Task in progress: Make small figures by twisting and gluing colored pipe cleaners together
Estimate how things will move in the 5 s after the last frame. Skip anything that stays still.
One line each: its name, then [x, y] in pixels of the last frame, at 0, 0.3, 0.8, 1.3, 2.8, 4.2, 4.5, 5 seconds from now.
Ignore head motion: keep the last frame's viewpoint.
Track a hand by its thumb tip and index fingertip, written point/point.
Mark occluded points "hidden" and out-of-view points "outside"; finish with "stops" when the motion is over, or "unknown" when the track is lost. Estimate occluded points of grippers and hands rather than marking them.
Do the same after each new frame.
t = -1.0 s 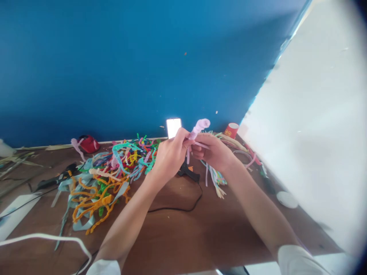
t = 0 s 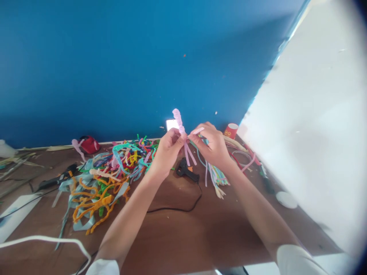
pink pipe cleaner figure: [183, 134] [190, 134] [181, 133] [185, 136] [191, 135] [189, 138] [180, 136] [183, 139]
left hand: [188, 134]/[185, 138] [188, 139]/[191, 138] [186, 134]/[183, 135] [191, 137]/[189, 139] [187, 140]/[188, 138] [188, 141]/[189, 139] [188, 138]/[182, 137] [186, 142]/[185, 142]
right hand: [190, 135]/[191, 141] [189, 134]/[191, 144] [194, 133]/[193, 134] [190, 140]/[189, 142] [191, 136]/[194, 145] [189, 133]/[196, 144] [189, 136]/[191, 134] [190, 138]/[194, 146]

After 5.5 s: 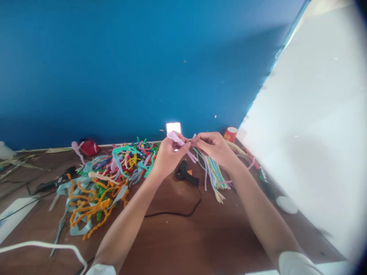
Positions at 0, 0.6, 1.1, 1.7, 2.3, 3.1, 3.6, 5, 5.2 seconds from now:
pink pipe cleaner figure: [183, 143] [182, 144] [182, 141] [177, 143] [180, 143] [177, 142] [177, 143] [172, 143] [172, 143]
left hand: [192, 144]/[185, 143] [191, 146]/[186, 144] [187, 143]/[187, 142] [187, 143]/[181, 142] [188, 143]/[183, 143] [184, 143]/[181, 145] [188, 142]/[181, 143] [186, 141]/[175, 145] [187, 141]/[175, 145]
right hand: [193, 139]/[196, 149] [192, 143]/[195, 149] [189, 137]/[194, 148] [189, 145]/[187, 143] [189, 139]/[195, 149] [188, 142]/[188, 149] [190, 139]/[193, 148] [191, 142]/[191, 139] [193, 145]/[187, 141]

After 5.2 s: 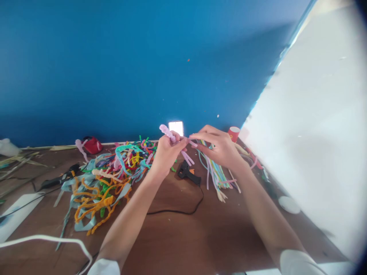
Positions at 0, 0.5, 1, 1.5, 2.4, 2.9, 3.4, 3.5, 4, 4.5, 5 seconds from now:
pink pipe cleaner figure: [175, 141] [182, 141] [178, 140] [176, 141] [195, 147] [172, 139] [189, 149] [193, 153] [172, 141] [175, 142] [176, 141]
left hand: [190, 139]/[178, 143] [186, 142]/[183, 149] [186, 141]/[182, 146] [185, 143]/[179, 147] [186, 146]/[189, 152] [186, 140]/[174, 145] [182, 147]/[184, 154] [183, 148]/[186, 155] [187, 142]/[179, 140] [190, 142]/[180, 142] [188, 143]/[181, 144]
right hand: [196, 144]/[190, 139] [193, 141]/[196, 149] [192, 138]/[195, 147] [195, 145]/[188, 142] [194, 140]/[199, 151] [190, 142]/[189, 137] [193, 141]/[198, 150] [193, 141]/[197, 149] [189, 146]/[189, 139] [194, 144]/[189, 138] [193, 144]/[190, 146]

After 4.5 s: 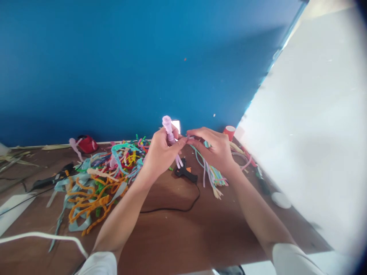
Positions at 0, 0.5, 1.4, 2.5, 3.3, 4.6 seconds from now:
pink pipe cleaner figure: [172, 139] [173, 139] [169, 137] [182, 134] [173, 138] [175, 137]
right hand: [190, 142]/[186, 135] [189, 142]/[186, 144] [192, 139]/[187, 136] [188, 136]/[193, 145] [191, 140]/[189, 143] [190, 137]/[196, 147]

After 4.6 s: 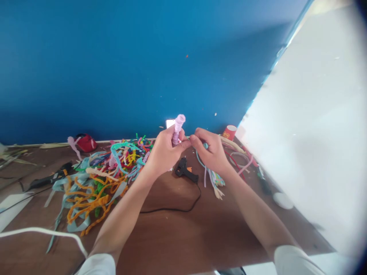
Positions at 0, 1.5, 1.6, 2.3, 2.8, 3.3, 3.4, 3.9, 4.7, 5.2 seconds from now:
pink pipe cleaner figure: [176, 137] [179, 133] [168, 137] [193, 154] [177, 136] [175, 135] [175, 136] [186, 131] [176, 129] [180, 130]
left hand: [190, 141]/[180, 143] [183, 138]/[180, 144] [186, 137]/[172, 139] [182, 143]/[186, 151] [191, 132]/[189, 134] [189, 134]/[186, 133] [189, 134]/[187, 133] [191, 134]/[193, 134] [179, 122]/[181, 132] [185, 126]/[182, 135]
right hand: [191, 137]/[197, 148] [190, 140]/[193, 144] [190, 139]/[190, 140] [191, 141]/[194, 146] [197, 135]/[198, 140] [195, 135]/[192, 136] [196, 134]/[193, 136] [196, 132]/[198, 140] [187, 141]/[187, 136] [189, 139]/[190, 147]

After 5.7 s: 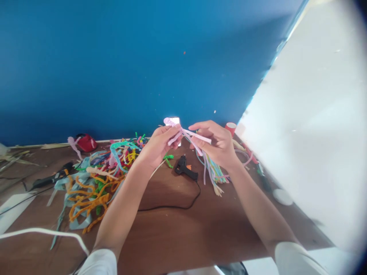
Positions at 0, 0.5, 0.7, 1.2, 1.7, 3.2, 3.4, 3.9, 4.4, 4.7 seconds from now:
left hand: [184, 125]/[180, 139] [184, 128]/[184, 134] [187, 128]/[185, 134] [188, 131]/[184, 131] [185, 135]/[185, 132] [184, 133]/[185, 128] [186, 134]/[190, 132] [189, 133]/[183, 130] [189, 134]/[182, 130] [187, 137]/[187, 135]
right hand: [192, 139]/[189, 131] [194, 143]/[189, 146] [193, 142]/[195, 143] [193, 137]/[190, 138] [191, 137]/[190, 139] [190, 132]/[190, 139] [190, 131]/[193, 141] [189, 130]/[193, 142] [191, 135]/[188, 136] [189, 134]/[194, 142]

